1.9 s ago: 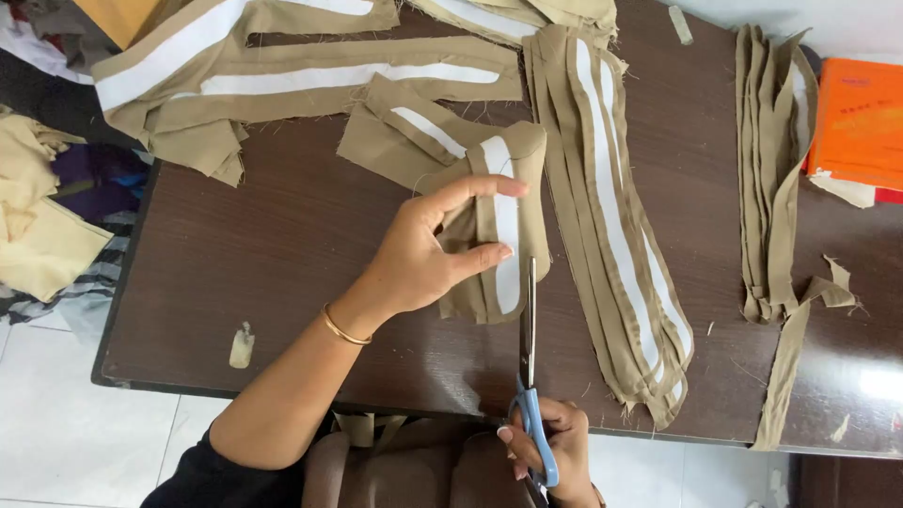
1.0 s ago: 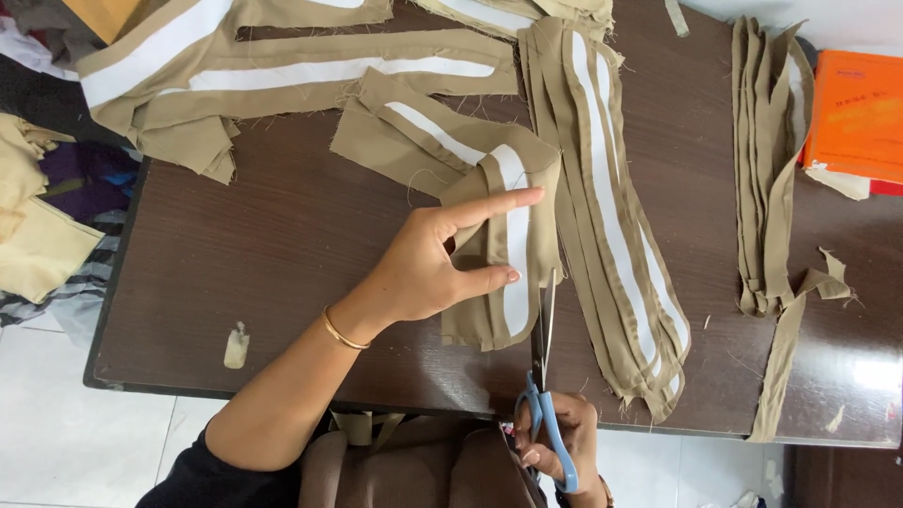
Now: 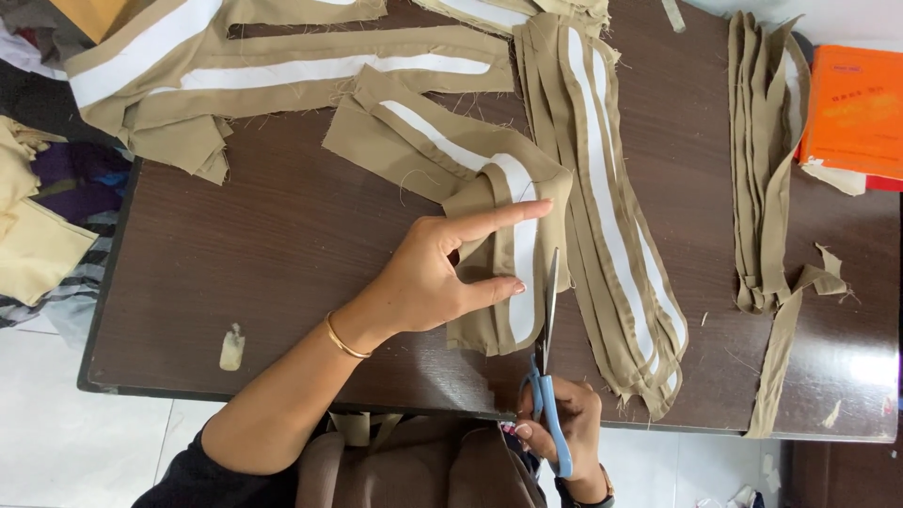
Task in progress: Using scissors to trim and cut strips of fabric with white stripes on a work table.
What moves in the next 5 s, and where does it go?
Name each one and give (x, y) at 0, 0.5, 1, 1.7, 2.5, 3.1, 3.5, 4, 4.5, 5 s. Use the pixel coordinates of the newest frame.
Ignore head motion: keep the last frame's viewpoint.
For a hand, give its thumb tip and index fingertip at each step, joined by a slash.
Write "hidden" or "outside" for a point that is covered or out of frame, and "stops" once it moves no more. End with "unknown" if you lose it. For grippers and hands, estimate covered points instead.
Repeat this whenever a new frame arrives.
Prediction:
khaki fabric strip with white stripe: (494, 190) (492, 190) (497, 188) (496, 188) (503, 191) (507, 191) (507, 191) (512, 191) (488, 170) (496, 188)
left hand: (518, 287)/(543, 209) (519, 288)/(541, 209) (518, 285)/(541, 210) (520, 286)/(542, 212) (531, 302)/(556, 228) (532, 301)/(557, 226) (533, 303)/(557, 226) (536, 304)/(560, 224) (507, 236)/(518, 185) (518, 257)/(519, 173)
right hand: (513, 421)/(523, 423) (509, 406)/(533, 425) (504, 406)/(526, 426) (498, 403)/(521, 429) (534, 416)/(528, 409) (514, 393)/(526, 413) (509, 393)/(530, 412) (506, 392)/(527, 414) (496, 415)/(525, 429) (507, 420)/(521, 416)

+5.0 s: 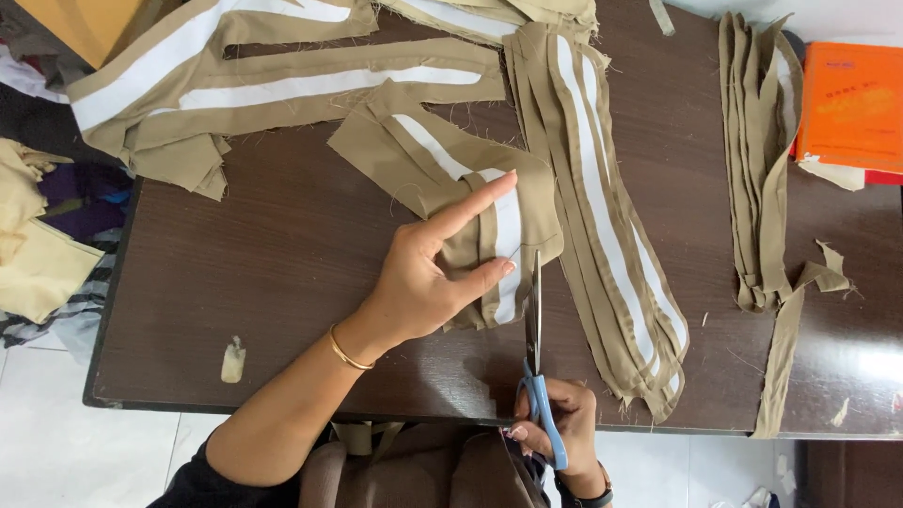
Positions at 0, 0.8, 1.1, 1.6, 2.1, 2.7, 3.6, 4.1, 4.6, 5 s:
blue-handled scissors: (533, 361) (534, 352) (534, 350) (529, 348) (535, 351) (545, 343) (529, 352) (522, 364) (530, 349) (530, 350)
khaki fabric strip with white stripe: (487, 198) (491, 197) (494, 196) (494, 194) (498, 197) (508, 219) (486, 243) (485, 252) (497, 248) (496, 247)
left hand: (511, 264)/(508, 182) (515, 271)/(518, 193) (515, 270)/(520, 193) (516, 271)/(521, 195) (517, 275)/(524, 201) (527, 289)/(539, 213) (462, 201)/(501, 238) (478, 221)/(440, 256) (506, 257)/(447, 283) (508, 260)/(447, 283)
right hand: (507, 426)/(522, 422) (504, 409)/(520, 412) (500, 398)/(528, 414) (494, 392)/(520, 417) (503, 411)/(522, 418) (513, 401)/(523, 411) (500, 411)/(525, 422) (497, 427)/(520, 428) (505, 416)/(514, 408) (496, 402)/(519, 415)

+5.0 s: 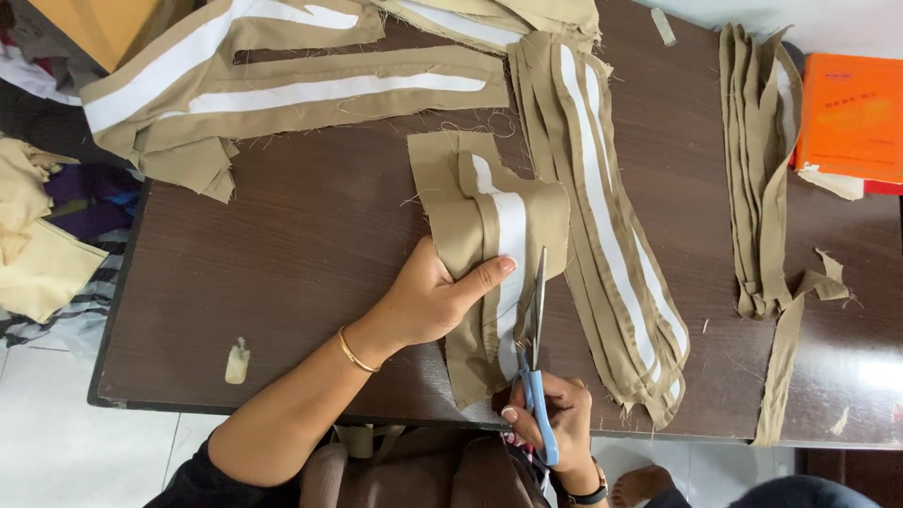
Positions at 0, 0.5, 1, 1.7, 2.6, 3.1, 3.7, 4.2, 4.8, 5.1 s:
blue-handled scissors: (532, 354) (528, 351) (533, 353) (533, 342) (527, 342) (525, 337) (519, 341) (529, 341) stops
khaki fabric strip with white stripe: (501, 251) (501, 250) (505, 252) (504, 259) (493, 270) (494, 270) (485, 281) (492, 288) stops
left hand: (512, 264)/(452, 286) (514, 262)/(454, 288) (517, 269)/(450, 298) (520, 274)/(453, 298) (506, 256)/(450, 290) (508, 261)/(458, 292) (489, 236)/(496, 227) (508, 254)/(488, 285) (509, 257)/(481, 288) (511, 258)/(487, 291)
right hand: (499, 406)/(521, 418) (493, 398)/(520, 418) (499, 412)/(519, 417) (496, 390)/(521, 411) (501, 411)/(509, 402) (492, 395)/(510, 404) (480, 392)/(510, 413) (496, 406)/(508, 401) (486, 387)/(507, 406) (484, 385)/(505, 408)

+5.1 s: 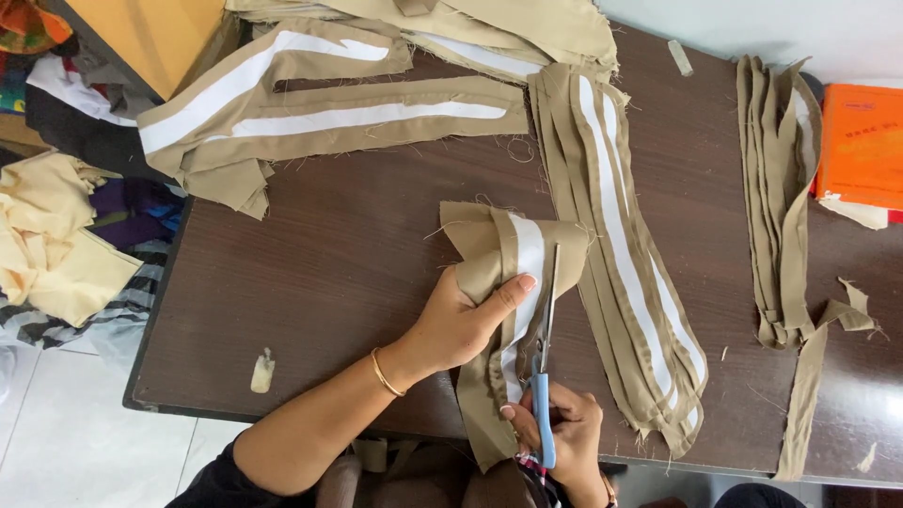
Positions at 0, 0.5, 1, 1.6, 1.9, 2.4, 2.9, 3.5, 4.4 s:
blue-handled scissors: (542, 357) (541, 368) (546, 363) (544, 358) (537, 370) stops
khaki fabric strip with white stripe: (514, 313) (509, 297) (518, 312) (517, 315) (507, 297) (517, 310) (517, 305) (507, 292) (512, 294)
left hand: (530, 280)/(507, 312) (518, 274)/(528, 262) (529, 288)/(524, 302) (528, 289)/(537, 281) (511, 258)/(535, 229) (524, 277)/(519, 295) (525, 276)/(534, 278) (513, 266)/(521, 238) (522, 276)/(531, 257)
right hand: (500, 404)/(521, 428) (507, 431)/(522, 431) (507, 419)/(525, 423) (502, 408)/(525, 430) (500, 421)/(528, 441) (509, 428)/(527, 430) (502, 412)/(528, 435) (509, 439)/(523, 437) (503, 418)/(525, 434)

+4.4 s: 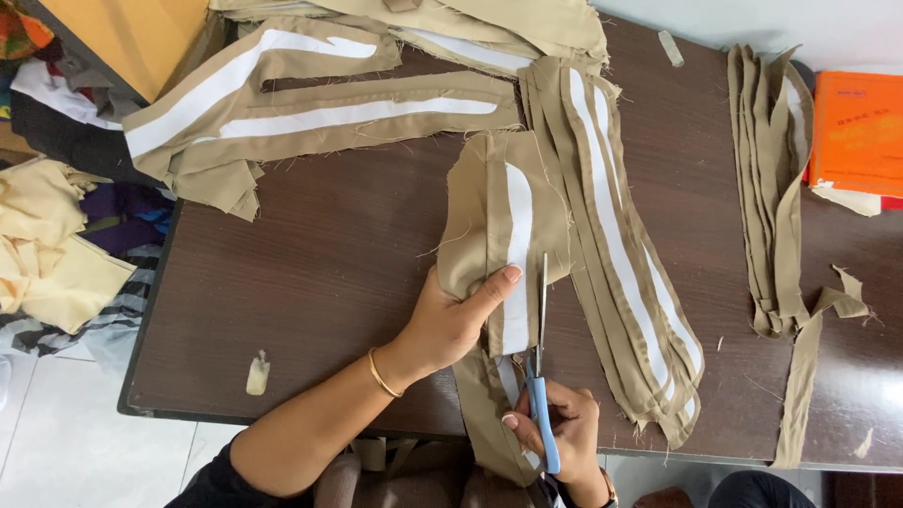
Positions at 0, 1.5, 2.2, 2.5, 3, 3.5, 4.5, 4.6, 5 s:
blue-handled scissors: (538, 364) (524, 373) (537, 373) (533, 377) (534, 376) (534, 383) (532, 395) stops
left hand: (514, 271)/(524, 251) (496, 255)/(505, 268) (514, 274)/(503, 299) (514, 273)/(481, 312) (512, 282)/(522, 284) (504, 265)/(514, 241) (513, 273)/(522, 264) (512, 272)/(520, 273) (507, 280)/(518, 238)

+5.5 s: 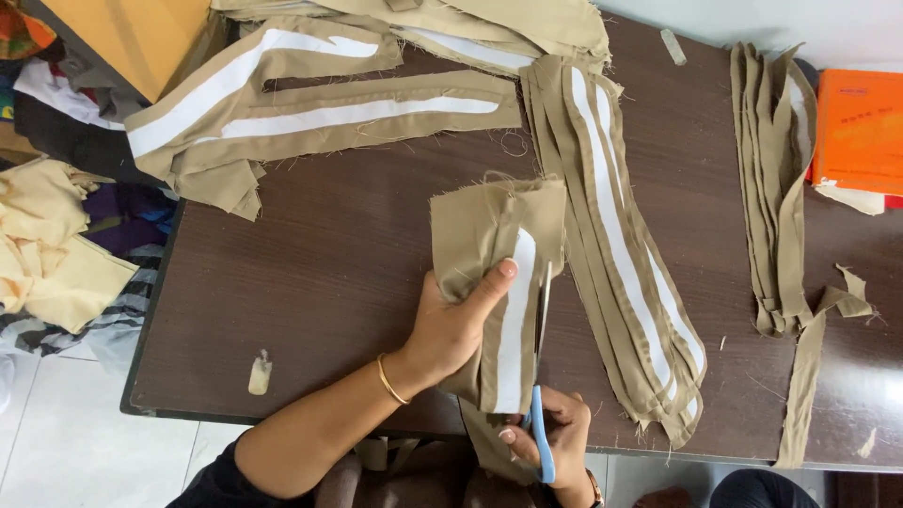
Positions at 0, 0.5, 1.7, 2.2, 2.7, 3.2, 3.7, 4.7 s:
blue-handled scissors: (538, 387) (543, 409) (541, 375) (543, 380) (547, 367) (551, 365) (560, 366) (573, 367)
khaki fabric strip with white stripe: (505, 310) (513, 318) (518, 321) (522, 323) (520, 325) (521, 327) stops
left hand: (512, 270)/(498, 309) (521, 285)/(527, 286) (518, 278)/(508, 305) (521, 285)/(511, 317) (522, 284)/(504, 317) (525, 285)/(528, 303) (528, 283)/(513, 316) (531, 285)/(481, 310)
right hand: (499, 428)/(513, 428) (504, 423)/(530, 431) (500, 420)/(514, 438) (501, 424)/(503, 417) (506, 411)/(518, 425) (518, 411)/(526, 433) (523, 410)/(546, 434) (539, 415)/(567, 435)

